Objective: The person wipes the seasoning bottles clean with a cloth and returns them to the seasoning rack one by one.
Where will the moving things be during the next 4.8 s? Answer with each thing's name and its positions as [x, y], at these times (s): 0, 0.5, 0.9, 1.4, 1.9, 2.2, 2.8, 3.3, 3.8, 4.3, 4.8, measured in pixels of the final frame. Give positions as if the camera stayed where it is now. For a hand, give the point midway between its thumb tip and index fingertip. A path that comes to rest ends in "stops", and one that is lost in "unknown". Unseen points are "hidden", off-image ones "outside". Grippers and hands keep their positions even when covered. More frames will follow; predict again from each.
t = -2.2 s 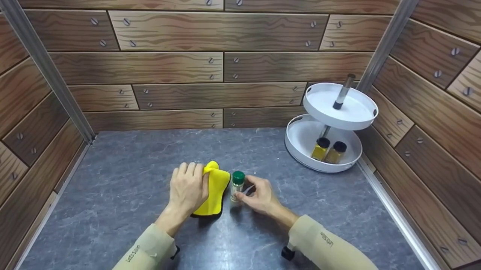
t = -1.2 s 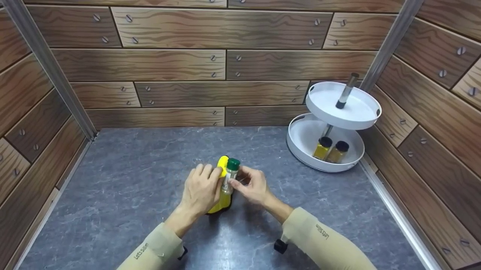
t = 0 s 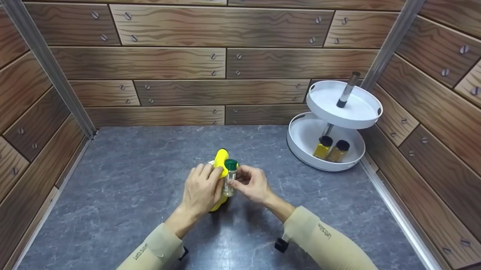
green-capped seasoning bottle: [230, 177] [232, 170] [231, 177] [231, 178] [236, 171] [244, 172] [254, 184] [256, 191] [256, 191] [256, 191] [247, 184]
yellow cloth with black edging: [222, 178] [223, 190] [223, 189] [223, 185] [224, 192] [221, 192] [217, 189] [216, 189] [215, 189] [216, 190] [219, 190]
left hand: [231, 176] [231, 186] [230, 177] [231, 180] [230, 185] [223, 180] [217, 175] [216, 175] [216, 175] [217, 177] [220, 176]
right hand: [237, 182] [240, 175] [239, 182] [240, 182] [244, 176] [250, 176] [260, 188] [262, 196] [261, 196] [259, 196] [252, 191]

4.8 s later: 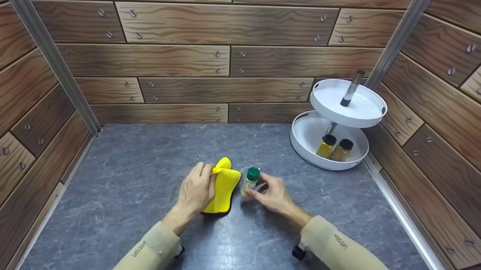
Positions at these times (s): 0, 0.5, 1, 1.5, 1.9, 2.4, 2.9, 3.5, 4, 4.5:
green-capped seasoning bottle: [250, 181] [241, 176] [235, 175] [238, 166] [235, 175] [236, 171] [237, 165] [235, 173] [248, 175] [253, 186]
left hand: [224, 174] [227, 171] [231, 171] [234, 180] [234, 171] [235, 175] [236, 178] [230, 171] [221, 169] [221, 169]
right hand: [254, 189] [245, 184] [239, 181] [242, 173] [239, 181] [240, 178] [242, 172] [240, 180] [252, 183] [258, 192]

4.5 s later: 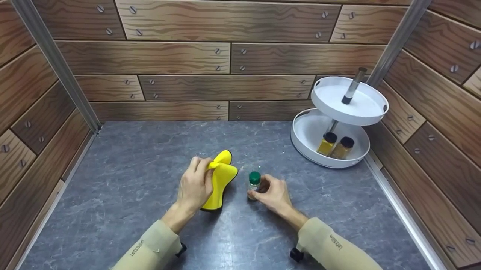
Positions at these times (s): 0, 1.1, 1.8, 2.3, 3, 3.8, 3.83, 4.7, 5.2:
green-capped seasoning bottle: [254, 184] [252, 189] [246, 182] [241, 179] [246, 168] [243, 171] [243, 169] [241, 176] [245, 164]
yellow cloth with black edging: [219, 180] [222, 182] [226, 182] [233, 187] [235, 188] [233, 179] [233, 179] [236, 187] [235, 186]
left hand: [221, 167] [224, 169] [228, 167] [240, 172] [245, 185] [242, 173] [243, 174] [242, 169] [244, 178]
right hand: [259, 190] [258, 191] [253, 187] [248, 184] [253, 175] [249, 176] [249, 175] [247, 181] [251, 170]

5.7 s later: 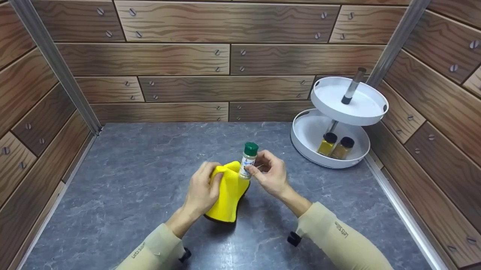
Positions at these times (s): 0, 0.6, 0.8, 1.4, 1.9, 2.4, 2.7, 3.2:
green-capped seasoning bottle: [248, 160] [256, 164] [257, 166] [265, 168] [291, 155] [320, 139] [332, 127] [355, 111]
yellow cloth with black edging: [228, 191] [198, 191] [191, 194] [184, 194] stops
left hand: [230, 173] [187, 175] [178, 178] [172, 181] [209, 163] [256, 146] [281, 134] [317, 123]
right hand: [255, 166] [262, 171] [264, 173] [272, 174] [298, 161] [325, 146] [338, 134] [359, 119]

